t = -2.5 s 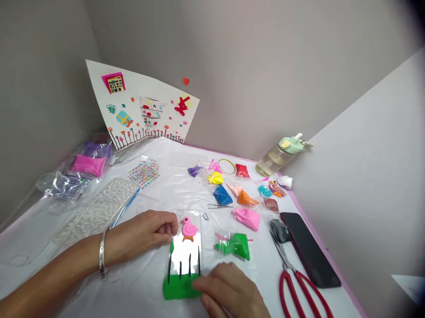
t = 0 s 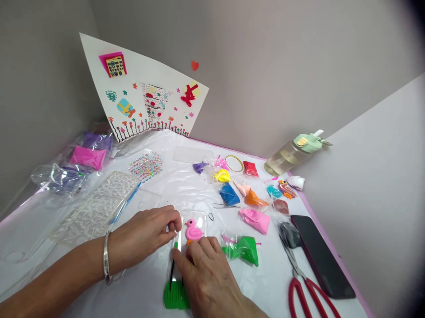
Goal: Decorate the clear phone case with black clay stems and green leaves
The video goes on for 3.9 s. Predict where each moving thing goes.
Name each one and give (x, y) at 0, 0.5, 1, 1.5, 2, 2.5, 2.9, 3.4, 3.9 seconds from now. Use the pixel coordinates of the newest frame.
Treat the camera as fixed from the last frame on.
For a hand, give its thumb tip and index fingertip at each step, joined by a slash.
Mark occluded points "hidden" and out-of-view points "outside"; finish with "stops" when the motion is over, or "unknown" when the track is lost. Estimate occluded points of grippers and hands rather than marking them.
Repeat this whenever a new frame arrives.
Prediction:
pink sculpting tool: (239, 241) (239, 241) (239, 241) (239, 241) (239, 241) (239, 241) (241, 239) (288, 249) (225, 317)
left hand: (172, 232)/(178, 233) (172, 233)/(177, 235) (172, 232)/(178, 234) (173, 232)/(178, 234) (173, 232)/(178, 234) (175, 231)/(177, 233) (173, 233)/(175, 235) (172, 237)/(172, 238) (170, 236)/(172, 239)
right hand: (184, 269)/(176, 261) (189, 264)/(179, 259) (185, 268)/(176, 259) (188, 268)/(180, 263) (184, 269)/(177, 266) (208, 255)/(213, 273) (270, 252)/(261, 250) (325, 276)/(305, 264) (245, 308)/outside

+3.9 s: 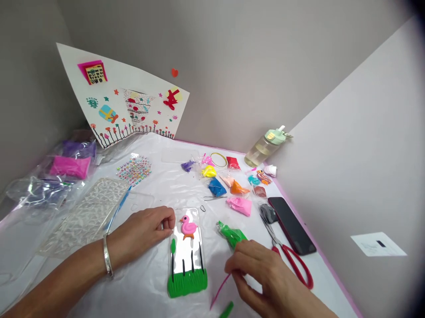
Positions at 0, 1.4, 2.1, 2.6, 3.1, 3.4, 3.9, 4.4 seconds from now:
pink sculpting tool: (222, 284) (222, 255) (183, 258) (182, 256) (181, 256) (180, 257) stops
right hand: (236, 271)/(228, 285) (209, 250)/(216, 265) (183, 264)/(178, 273) (184, 262)/(177, 268) (183, 261)/(177, 267) (180, 262)/(176, 269) (185, 263)/(180, 274) (181, 266)/(179, 276)

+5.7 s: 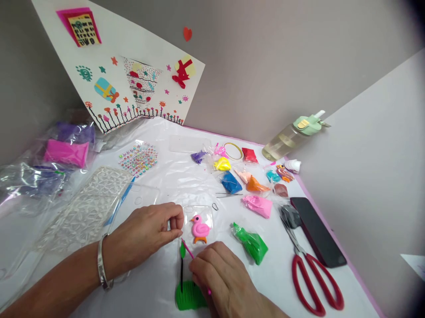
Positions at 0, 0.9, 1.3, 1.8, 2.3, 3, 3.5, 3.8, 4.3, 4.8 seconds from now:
pink sculpting tool: (195, 262) (195, 264) (194, 267) (193, 271) (194, 272) (198, 267) (195, 268) (193, 269) (189, 269) (190, 273)
right hand: (200, 270)/(189, 279) (204, 276)/(192, 286) (202, 280)/(191, 290) (199, 284)/(190, 292) (202, 284)/(193, 296) (208, 279)/(194, 286) (201, 281)/(191, 286) (197, 281)/(189, 287) (193, 283)/(185, 289) (195, 282)/(187, 290)

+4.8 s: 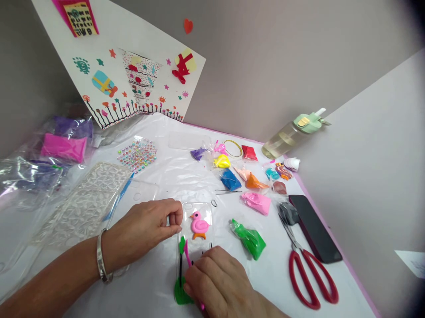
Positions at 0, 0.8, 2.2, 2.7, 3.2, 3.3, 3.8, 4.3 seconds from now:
pink sculpting tool: (190, 266) (189, 272) hidden (286, 296) (289, 293) stops
green clay strip: hidden hidden outside outside outside outside outside (221, 269)
left hand: (178, 227)/(176, 229) (178, 227)/(176, 230) (176, 190)/(174, 186) unknown
right hand: (194, 276)/(186, 284) (191, 284)/(188, 299) (267, 271)/(249, 259) (260, 268)/(254, 276) outside outside outside (247, 249)/(249, 225)

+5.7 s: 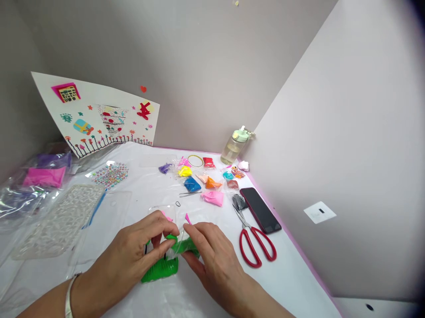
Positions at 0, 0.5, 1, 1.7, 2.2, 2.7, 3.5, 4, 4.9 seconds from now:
bag of green clay: (187, 246) (190, 244) (186, 251) (191, 250) (190, 249) (182, 255) (186, 261) (191, 253) hidden
left hand: (172, 238)/(179, 240) (169, 242)/(181, 243) (175, 246)/(182, 253) (169, 255)/(174, 264) (168, 250)/(172, 261) (168, 250)/(174, 251) (160, 258)/(169, 264) (163, 251)/(173, 255) (172, 239)/(162, 260)
right hand: (187, 248)/(183, 227) (189, 247)/(186, 226) (186, 255)/(181, 234) (188, 255)/(189, 232) (187, 256)/(189, 232) (187, 264)/(181, 243) (184, 264)/(179, 250) (189, 261)/(189, 230) unknown

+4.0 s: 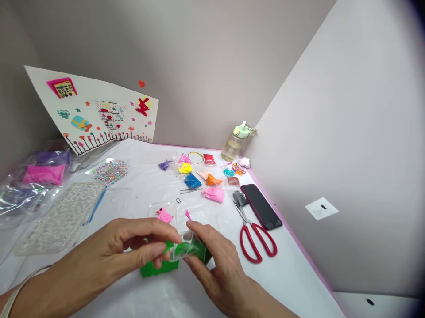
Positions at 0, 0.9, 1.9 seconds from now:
left hand: (164, 247)/(173, 251) (172, 236)/(162, 256) (181, 249)/(188, 244)

